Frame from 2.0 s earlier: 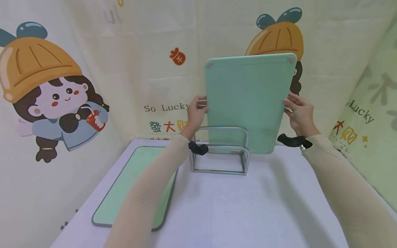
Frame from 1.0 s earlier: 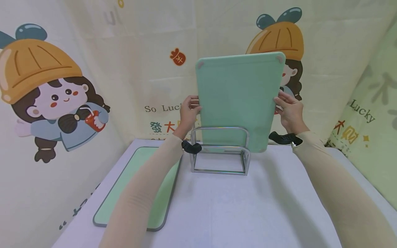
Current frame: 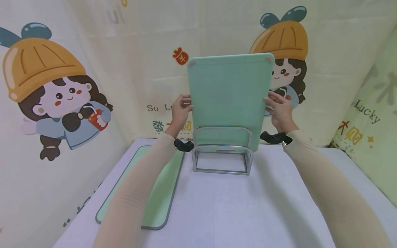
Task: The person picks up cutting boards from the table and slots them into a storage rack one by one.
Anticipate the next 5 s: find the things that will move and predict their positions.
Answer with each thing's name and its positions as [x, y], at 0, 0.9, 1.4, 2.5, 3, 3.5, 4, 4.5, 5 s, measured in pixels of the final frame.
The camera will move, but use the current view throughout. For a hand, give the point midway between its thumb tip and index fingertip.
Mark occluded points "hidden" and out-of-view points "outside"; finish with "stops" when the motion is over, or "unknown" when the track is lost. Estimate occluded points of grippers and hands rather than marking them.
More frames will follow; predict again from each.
left hand: [192, 100] [188, 99] [188, 99] [186, 97] [186, 96] [183, 104] [180, 111] [178, 125] [174, 141]
right hand: [267, 93] [262, 93] [261, 93] [261, 96] [261, 98] [266, 101] [268, 107] [250, 123] [231, 140]

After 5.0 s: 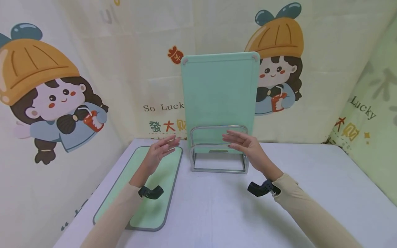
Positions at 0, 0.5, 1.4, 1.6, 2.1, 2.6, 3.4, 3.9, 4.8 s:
left hand: [171, 141] [165, 149] [145, 157] [140, 159] [132, 160] [126, 163] [117, 167] [120, 172] [120, 170]
right hand: [228, 139] [213, 150] [193, 164] [190, 166] [186, 167] [184, 170] [179, 172] [176, 172] [173, 175]

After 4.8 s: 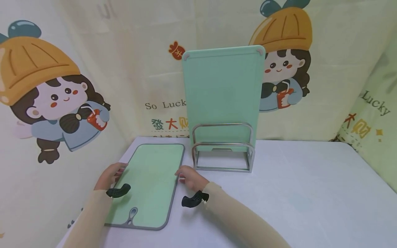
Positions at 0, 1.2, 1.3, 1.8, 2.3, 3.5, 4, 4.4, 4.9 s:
green cutting board with gray rim: [146, 182] [145, 180] [145, 180] [142, 176] [140, 165] [133, 150] [133, 142] [133, 136] [133, 131]
left hand: [123, 169] [118, 170] [117, 171] [112, 165] [107, 155] unknown
right hand: [175, 174] [175, 173] [175, 173] [173, 167] [171, 156] [169, 146] [171, 140] [173, 135] [175, 130]

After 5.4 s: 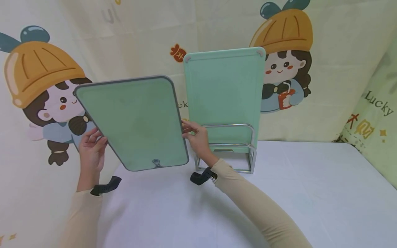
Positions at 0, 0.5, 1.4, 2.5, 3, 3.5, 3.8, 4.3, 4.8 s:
green cutting board with gray rim: [138, 127] [145, 124] [147, 120] [163, 122] [169, 121] [175, 121] [180, 120] [187, 119] [194, 118]
left hand: [98, 131] [104, 128] [107, 122] [125, 124] [132, 123] [138, 123] [144, 122] [150, 121] [157, 119]
right hand: [180, 128] [185, 125] [189, 121] [202, 122] [208, 122] [214, 121] [219, 120] [226, 120] [233, 120]

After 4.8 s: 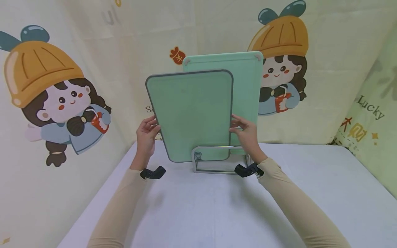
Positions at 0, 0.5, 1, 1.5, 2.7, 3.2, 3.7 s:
green cutting board with gray rim: [193, 120] [201, 119] [209, 119] [217, 119] [222, 120] stops
left hand: [156, 120] [164, 119] [172, 119] [178, 118] [185, 117] stops
right hand: [231, 121] [240, 122] [247, 122] [253, 121] [260, 122] stops

